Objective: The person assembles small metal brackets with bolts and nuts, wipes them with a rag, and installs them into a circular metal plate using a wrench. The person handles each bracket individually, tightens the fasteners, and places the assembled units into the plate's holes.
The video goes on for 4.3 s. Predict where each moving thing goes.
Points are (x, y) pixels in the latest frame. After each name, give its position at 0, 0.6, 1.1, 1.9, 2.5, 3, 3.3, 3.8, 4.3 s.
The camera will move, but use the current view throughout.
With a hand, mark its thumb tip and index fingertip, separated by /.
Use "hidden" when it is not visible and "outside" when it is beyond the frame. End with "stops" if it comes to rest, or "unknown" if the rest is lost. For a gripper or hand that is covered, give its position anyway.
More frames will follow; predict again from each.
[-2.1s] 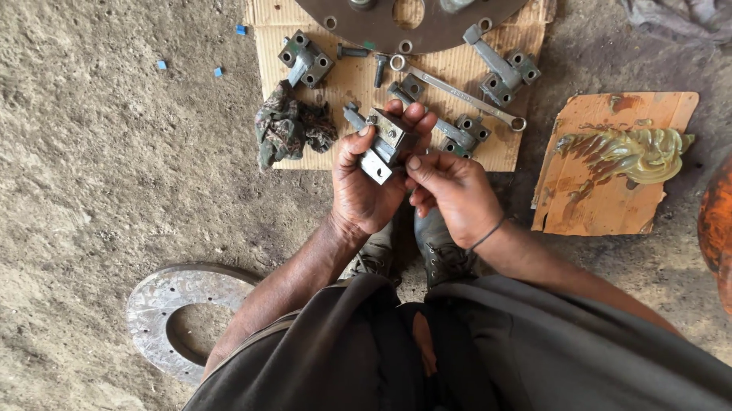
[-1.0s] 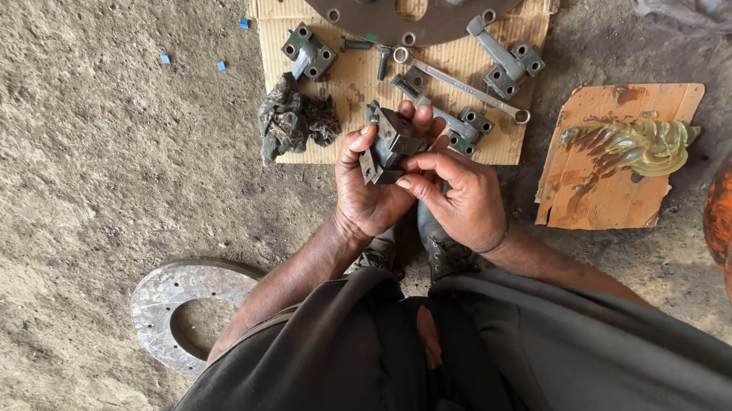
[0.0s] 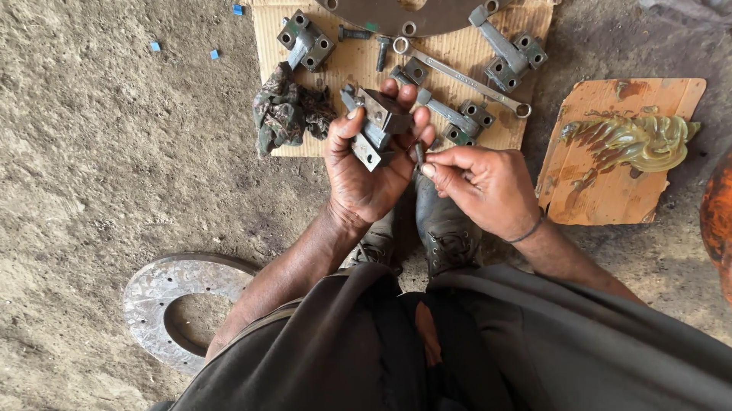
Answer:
metal lever bracket assembly: (374, 126) (347, 114) (342, 115) (372, 122) (383, 129) (392, 137) stops
small steel bolt: (420, 154) (400, 157) (400, 153) (413, 158) (400, 157) (400, 169) hidden hidden hidden
left hand: (355, 114)/(388, 89) (327, 103)/(361, 80) (318, 103)/(350, 79) (352, 108)/(387, 81) (364, 116)/(402, 91) (374, 122)/(410, 96) (382, 121)/(411, 91) (369, 117)/(409, 92) (365, 118)/(411, 94)
right hand: (430, 171)/(426, 162) (442, 157)/(431, 155) (525, 196)/(535, 139) (434, 173)/(430, 159) (414, 166)/(418, 151) (411, 171)/(429, 167) (400, 188)/(415, 158) stops

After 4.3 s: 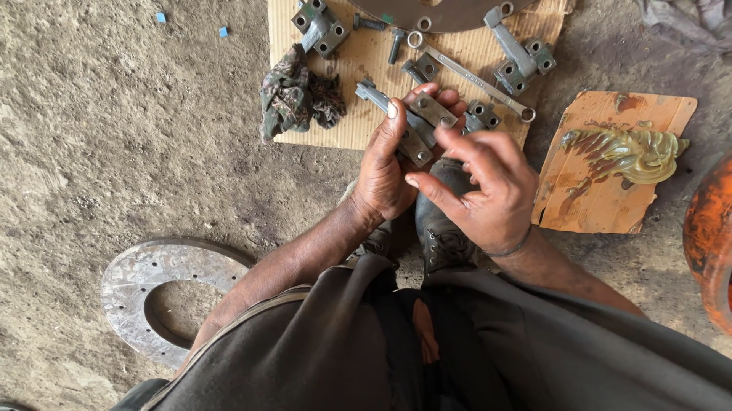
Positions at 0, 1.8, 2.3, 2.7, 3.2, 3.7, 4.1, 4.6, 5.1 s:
metal lever bracket assembly: (416, 124) (387, 116) (395, 124) (401, 129) (418, 147) (413, 158) (415, 162) (420, 167) (414, 161)
small steel bolt: hidden hidden hidden hidden (451, 129) (473, 139) (449, 143) (462, 148) (498, 152)
left hand: (391, 102)/(435, 85) (386, 113)/(402, 87) (395, 121)/(412, 96) (400, 128)/(419, 102) (422, 154)/(437, 124) (420, 162)/(437, 134) (422, 165)/(438, 137) (432, 178)/(441, 144) (420, 162)/(440, 134)

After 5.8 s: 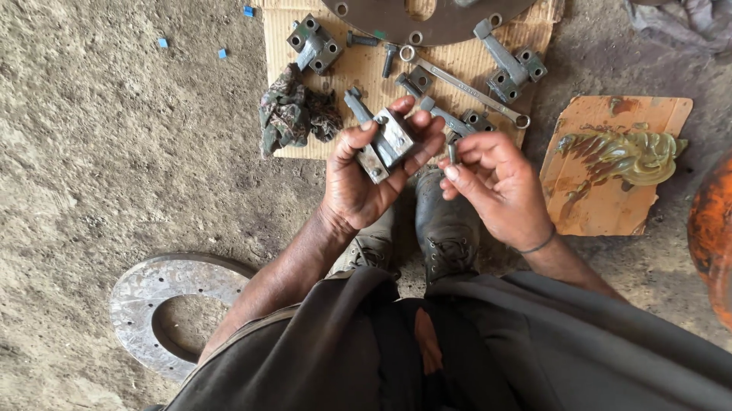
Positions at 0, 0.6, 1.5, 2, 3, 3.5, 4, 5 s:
metal lever bracket assembly: (381, 144) (393, 140) (363, 140) (364, 138) (369, 131) stops
small steel bolt: (452, 153) (418, 137) (375, 134) (375, 126) (399, 159) (375, 154) stops
left hand: (369, 125)/(408, 103) (391, 122)/(399, 107) (347, 120)/(363, 125) (342, 116)/(366, 125) (365, 155)/(366, 112) (364, 153)/(362, 117) (350, 136)/(360, 117) (355, 131)/(361, 122)
right hand: (456, 172)/(459, 149) (429, 137)/(425, 126) (380, 140)/(373, 123) (381, 132)/(379, 121) (399, 173)/(398, 164) (379, 166)/(379, 160) (379, 164)/(378, 159) (388, 151)/(384, 152)

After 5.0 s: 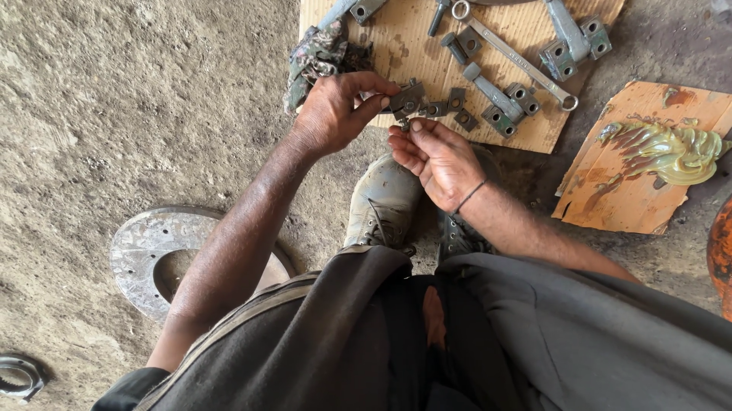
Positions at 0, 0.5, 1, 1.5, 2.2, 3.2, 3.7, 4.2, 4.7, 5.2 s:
metal lever bracket assembly: (404, 99) (403, 102) (407, 102) (394, 101) (391, 100) (413, 118) (427, 130) (426, 133) (420, 135) (476, 5)
left hand: (386, 100)/(393, 91) (389, 116)/(395, 93) (400, 124)/(398, 82) (397, 175)/(395, 155) (380, 127)/(393, 125) (392, 131)/(407, 112) (411, 123)/(425, 133) (408, 117)/(418, 139) (398, 122)/(416, 135) outside
right hand: (418, 127)/(412, 127) (415, 124)/(398, 129) (421, 122)/(422, 81) (416, 144)/(410, 79) (413, 123)/(393, 72) (405, 148)/(421, 118) (439, 103)/(427, 124) (436, 108)/(434, 130) (430, 114)/(425, 126) outside

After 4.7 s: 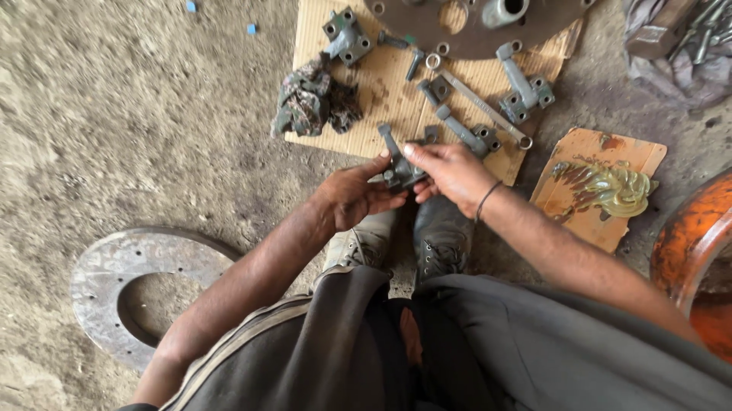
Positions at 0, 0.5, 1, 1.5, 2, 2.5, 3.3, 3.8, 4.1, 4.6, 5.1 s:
metal lever bracket assembly: (403, 167) (453, 63) (465, 20) outside outside outside outside outside outside outside outside
left hand: (382, 155)/(396, 168) (434, 36)/(426, 56) outside/(444, 13) outside outside outside (449, 4)/outside outside outside outside outside
right hand: (411, 149)/(404, 160) (479, 37)/(452, 58) outside/(464, 20) outside outside outside (487, 14)/outside outside outside outside outside

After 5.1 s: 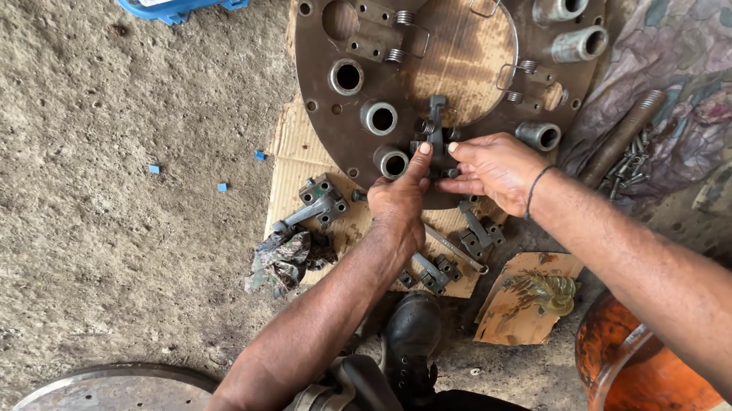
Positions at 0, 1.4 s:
left hand: (426, 149)/(408, 168) (429, 148)/(423, 175)

